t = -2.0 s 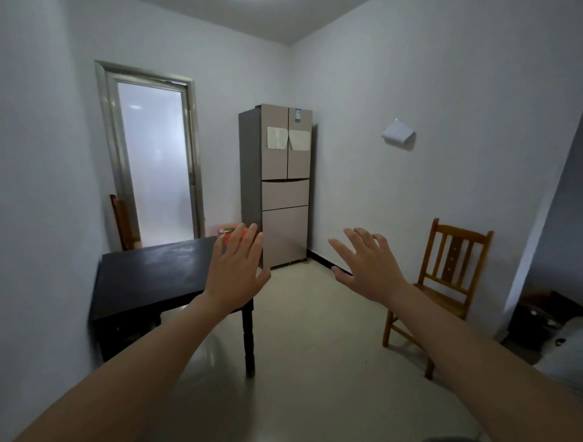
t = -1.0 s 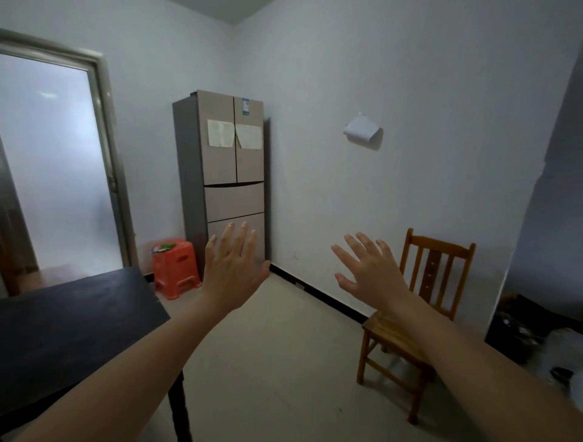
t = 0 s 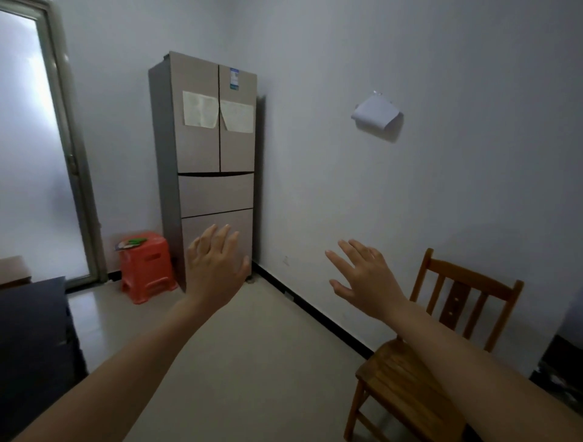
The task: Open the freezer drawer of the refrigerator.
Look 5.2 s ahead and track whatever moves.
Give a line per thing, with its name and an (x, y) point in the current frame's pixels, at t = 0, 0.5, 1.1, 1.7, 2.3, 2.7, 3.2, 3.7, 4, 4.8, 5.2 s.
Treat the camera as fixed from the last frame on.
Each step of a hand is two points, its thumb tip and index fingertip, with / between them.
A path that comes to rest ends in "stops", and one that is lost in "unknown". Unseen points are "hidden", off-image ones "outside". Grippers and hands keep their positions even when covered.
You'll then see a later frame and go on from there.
left hand: (247, 256)/(232, 237) (297, 237)/(276, 230) (245, 216)/(228, 215) (227, 202)/(214, 198) (200, 194)/(191, 188) (187, 184)/(181, 181) (184, 185)/(178, 184) (178, 189)/(179, 190) (180, 191)/(183, 193) (181, 189)/(179, 188) (180, 193)/(182, 188)
right hand: (336, 283)/(334, 252) (347, 253)/(345, 233) (287, 224)/(282, 209) (269, 208)/(264, 194) (239, 201)/(236, 190) (223, 193)/(219, 184) (214, 186)/(211, 180) (208, 187)/(205, 182) (206, 187)/(203, 181) (195, 183)/(193, 177) (199, 184)/(195, 177)

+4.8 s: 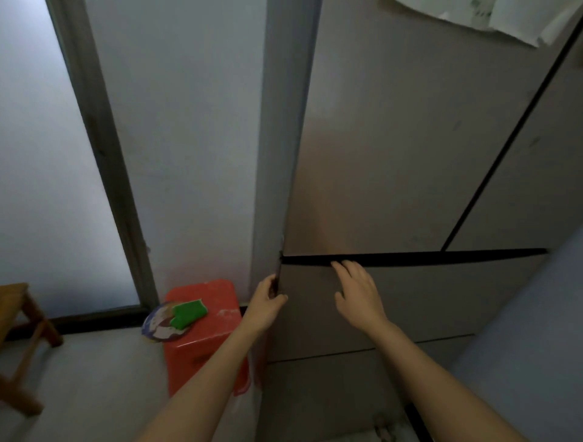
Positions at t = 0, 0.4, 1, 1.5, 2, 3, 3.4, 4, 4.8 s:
middle freezer door: (401, 305) (404, 320) (441, 344) (537, 433) (576, 415) outside outside (543, 349) (543, 349)
left hand: (283, 298)/(280, 280) (275, 322)/(285, 298) (371, 414)/(415, 383) outside outside outside/(567, 365) (462, 396)/(431, 363) (344, 342)/(351, 344) (332, 271)/(338, 268)
right hand: (336, 288)/(334, 256) (351, 305)/(342, 268) (472, 433)/(456, 394) outside outside outside outside (457, 331)/(457, 324) (420, 271)/(421, 271)

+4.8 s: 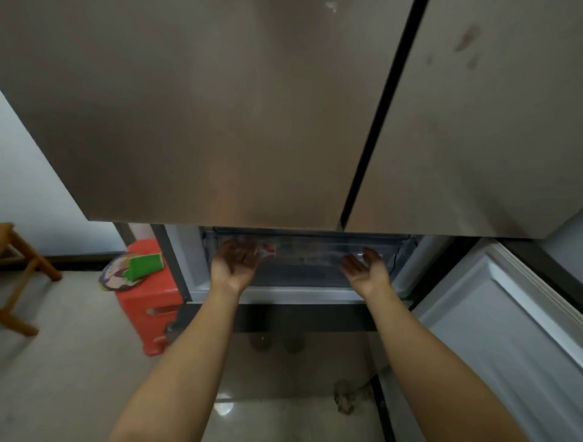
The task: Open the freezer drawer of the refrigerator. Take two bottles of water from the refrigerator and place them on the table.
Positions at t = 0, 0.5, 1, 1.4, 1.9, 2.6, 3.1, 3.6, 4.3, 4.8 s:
water bottle with red and white label: hidden hidden (315, 322) (315, 322) (315, 322) (315, 322) (307, 324) (325, 321) (341, 322) (258, 326)
water bottle with red and white label: hidden hidden hidden (387, 311) (387, 311) (387, 311) (392, 329) (396, 313) (401, 321) (371, 327)
left hand: (237, 241)/(240, 238) (237, 250)/(242, 247) (237, 289)/(240, 286) (231, 381)/(224, 374) (221, 422)/(221, 419) (266, 351)/(271, 355) (282, 299)/(245, 307) (311, 290)/(273, 296) (354, 314)/(290, 261) (287, 292)/(240, 242)
right hand: (357, 250)/(356, 250) (360, 262)/(355, 253) (371, 309)/(371, 289) (387, 395)/(390, 369) (405, 432)/(406, 411) (408, 337)/(404, 340) (372, 310)/(393, 286) (375, 304)/(410, 267) (383, 339)/(414, 280) (344, 331)/(391, 255)

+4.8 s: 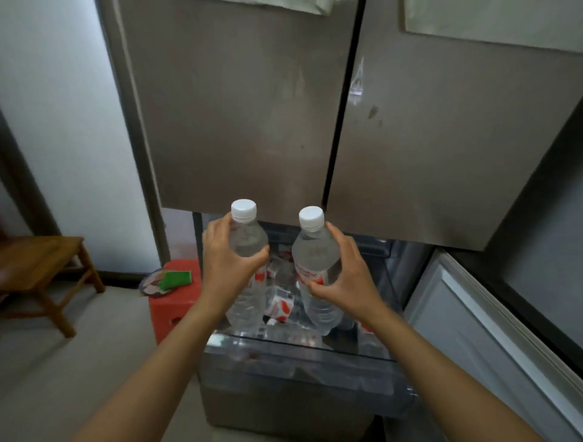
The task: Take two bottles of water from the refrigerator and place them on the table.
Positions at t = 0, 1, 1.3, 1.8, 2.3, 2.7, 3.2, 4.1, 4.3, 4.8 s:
water bottle with red and white label: (247, 271) outside hidden hidden hidden hidden hidden hidden hidden hidden
water bottle with red and white label: (318, 273) outside outside hidden hidden hidden hidden hidden hidden hidden
left hand: (266, 247)/(241, 213) outside unknown
right hand: (302, 278)/(325, 220) outside outside unknown

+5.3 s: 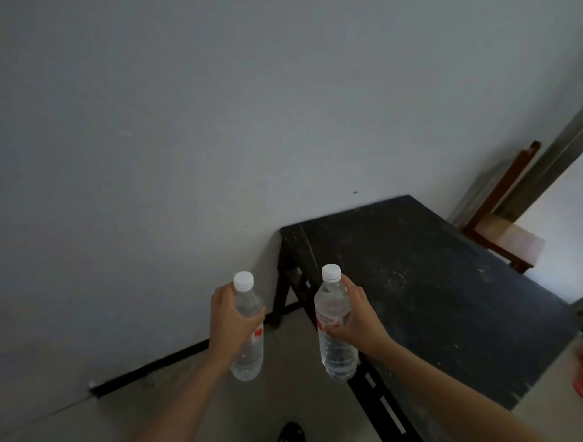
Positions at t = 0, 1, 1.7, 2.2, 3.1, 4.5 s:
water bottle with red and white label: (246, 328) (327, 232) (339, 196) (336, 190) (336, 187) (329, 184)
water bottle with red and white label: (335, 324) (408, 234) (368, 181) (367, 176) (354, 173) (346, 177)
left hand: (262, 307)/(241, 290) (335, 227)/(321, 211) (346, 204)/(337, 189) (343, 202)/(333, 186) (343, 192)/(327, 179) (308, 208)/(309, 195)
right hand: (318, 322)/(336, 271) (387, 252)/(408, 223) (361, 211)/(379, 190) (358, 198)/(373, 185) (341, 185)/(352, 175) (375, 231)/(387, 222)

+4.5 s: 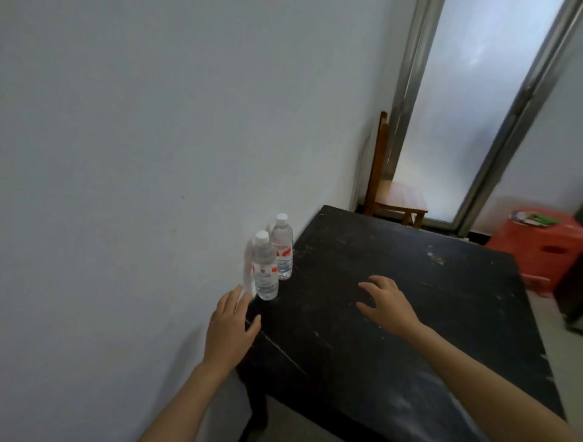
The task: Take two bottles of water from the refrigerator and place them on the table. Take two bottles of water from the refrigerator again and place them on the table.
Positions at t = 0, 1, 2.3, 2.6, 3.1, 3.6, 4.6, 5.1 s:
left hand: (256, 320)/(247, 297) outside unknown

